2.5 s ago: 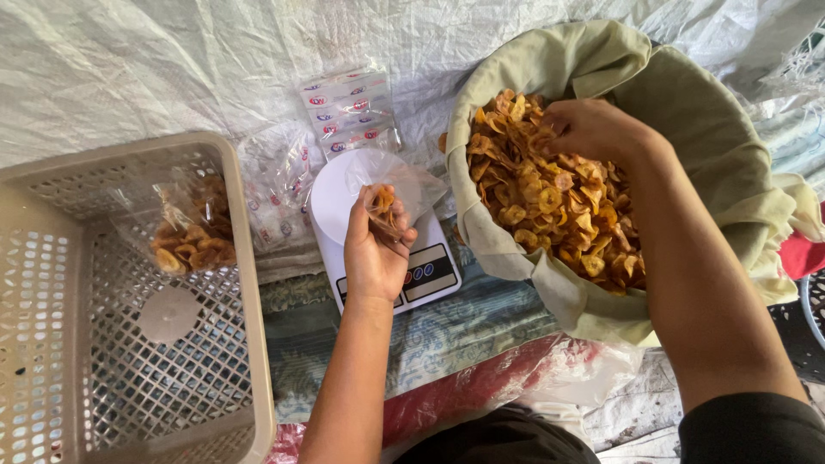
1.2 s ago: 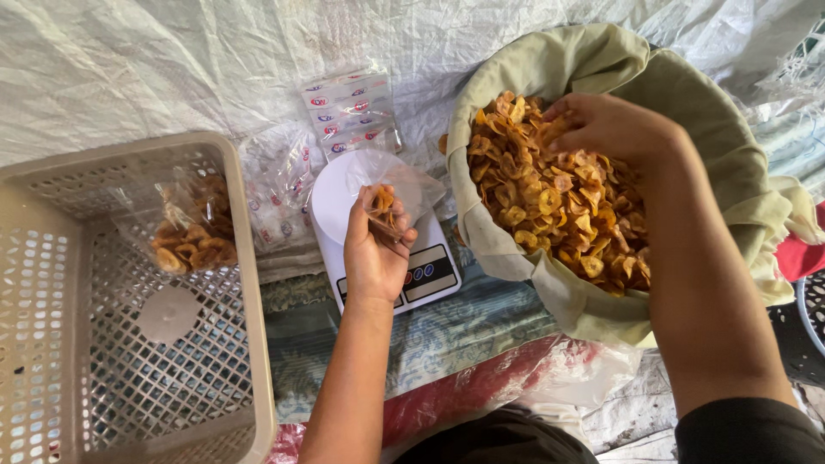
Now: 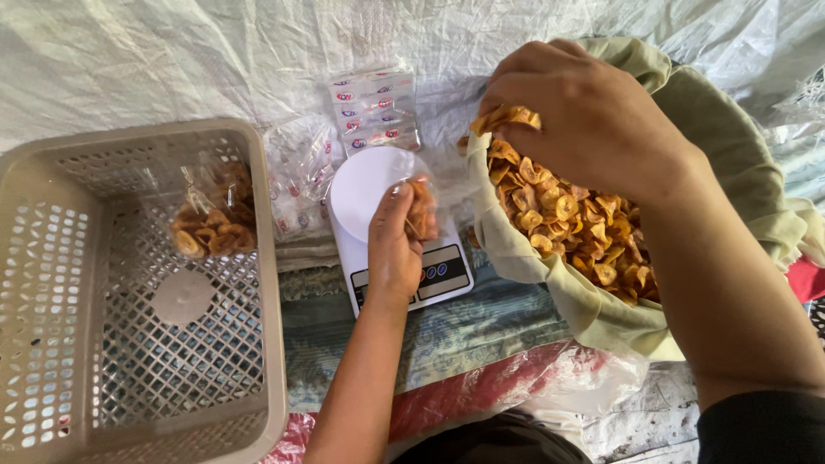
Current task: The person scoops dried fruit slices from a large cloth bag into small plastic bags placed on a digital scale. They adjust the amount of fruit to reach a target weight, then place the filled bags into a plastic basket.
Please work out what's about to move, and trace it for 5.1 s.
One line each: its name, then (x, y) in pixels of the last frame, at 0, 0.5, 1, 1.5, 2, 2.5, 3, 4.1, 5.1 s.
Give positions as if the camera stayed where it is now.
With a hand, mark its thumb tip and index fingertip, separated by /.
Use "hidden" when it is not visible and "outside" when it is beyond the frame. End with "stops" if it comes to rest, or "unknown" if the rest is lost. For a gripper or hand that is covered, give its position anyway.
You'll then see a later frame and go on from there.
small clear plastic bag of fruit slices: (423, 204) (410, 188) (410, 192) (392, 183) (407, 200) (404, 212) (403, 210) (417, 210) (398, 206)
handful of dried fruit slices: (505, 120) (485, 160) (415, 156) hidden hidden hidden hidden hidden hidden
handful of dried fruit slices: hidden hidden hidden hidden hidden hidden (592, 126) (486, 154) (384, 202)
left hand: (402, 189)/(422, 185) (375, 189)/(383, 173) (375, 189)/(403, 175) (356, 190)/(390, 171) (363, 191)/(395, 172) (358, 191)/(401, 184) (359, 191)/(400, 186) (372, 189)/(405, 191) (338, 200)/(380, 171)
right hand: (500, 133)/(490, 106) (488, 174)/(477, 157) (425, 164)/(417, 142) (415, 188)/(405, 159) (418, 175)/(406, 162) (589, 113)/(591, 108) (591, 128)/(603, 121) (503, 163)/(495, 154) (435, 187)/(428, 175)

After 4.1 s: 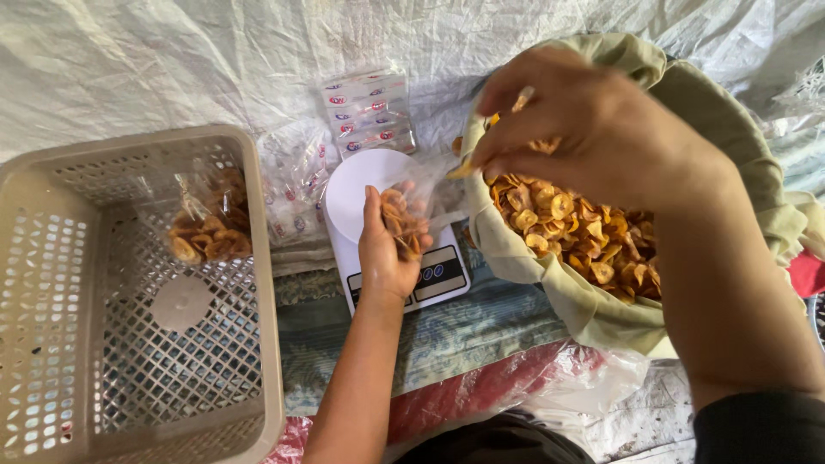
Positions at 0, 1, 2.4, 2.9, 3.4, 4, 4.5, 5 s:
small clear plastic bag of fruit slices: (412, 211) (391, 208) stops
handful of dried fruit slices: (474, 155) (379, 204) hidden hidden hidden hidden hidden hidden
handful of dried fruit slices: hidden hidden hidden hidden hidden hidden (583, 128) (464, 198)
left hand: (367, 191)/(400, 192) (332, 203)/(374, 173) (340, 195)/(381, 189) stops
right hand: (491, 164)/(483, 155) (425, 188)/(419, 177) (642, 140)/(637, 123) (626, 183)/(621, 169) (629, 147)/(629, 146) (592, 177)/(601, 165) (591, 136)/(585, 131) (477, 195)/(473, 185)

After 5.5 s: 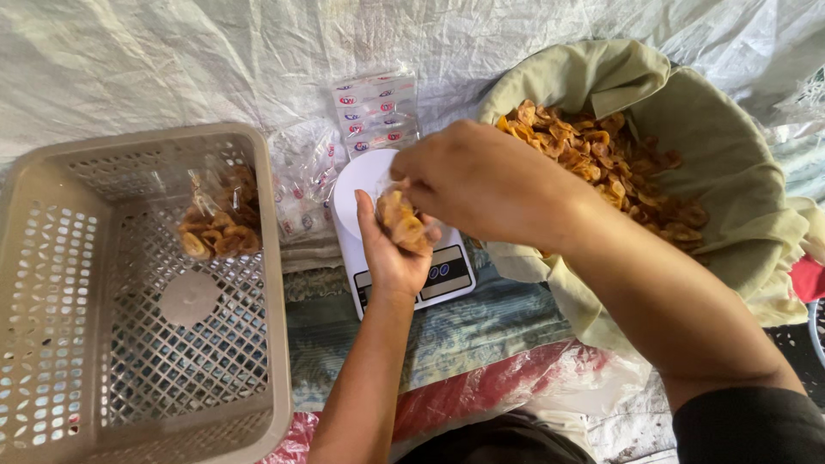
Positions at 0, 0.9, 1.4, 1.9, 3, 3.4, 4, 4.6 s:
handful of dried fruit slices: hidden hidden hidden hidden (550, 170) (474, 204) (411, 201) hidden
right hand: (406, 189)/(407, 181) (573, 216)/(566, 189) (570, 206)/(563, 190) (543, 217)/(535, 203) (561, 170)/(549, 154) (485, 201)/(473, 192) (412, 172)/(397, 143) (544, 191)/(546, 179)

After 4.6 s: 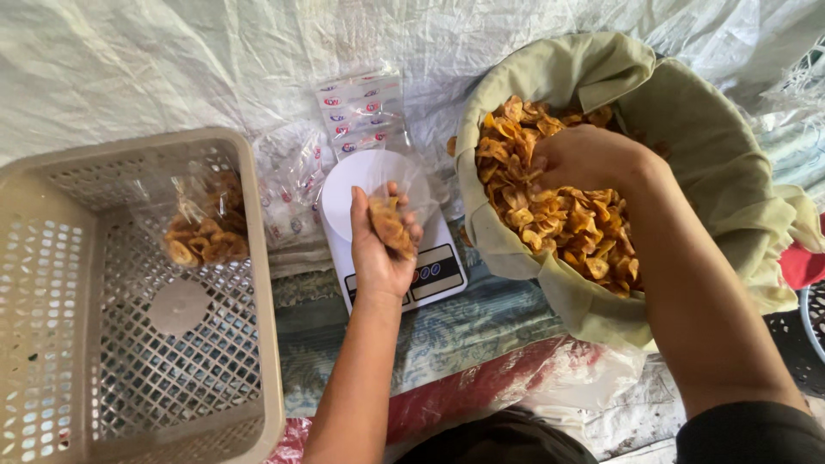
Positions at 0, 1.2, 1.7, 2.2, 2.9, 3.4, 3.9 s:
right hand: (535, 184)/(537, 172) (528, 192)/(542, 179) (556, 168)/(543, 159) (564, 149)/(569, 137) (526, 214)/(533, 162) (547, 210)/(541, 148) (564, 162)/(574, 118)

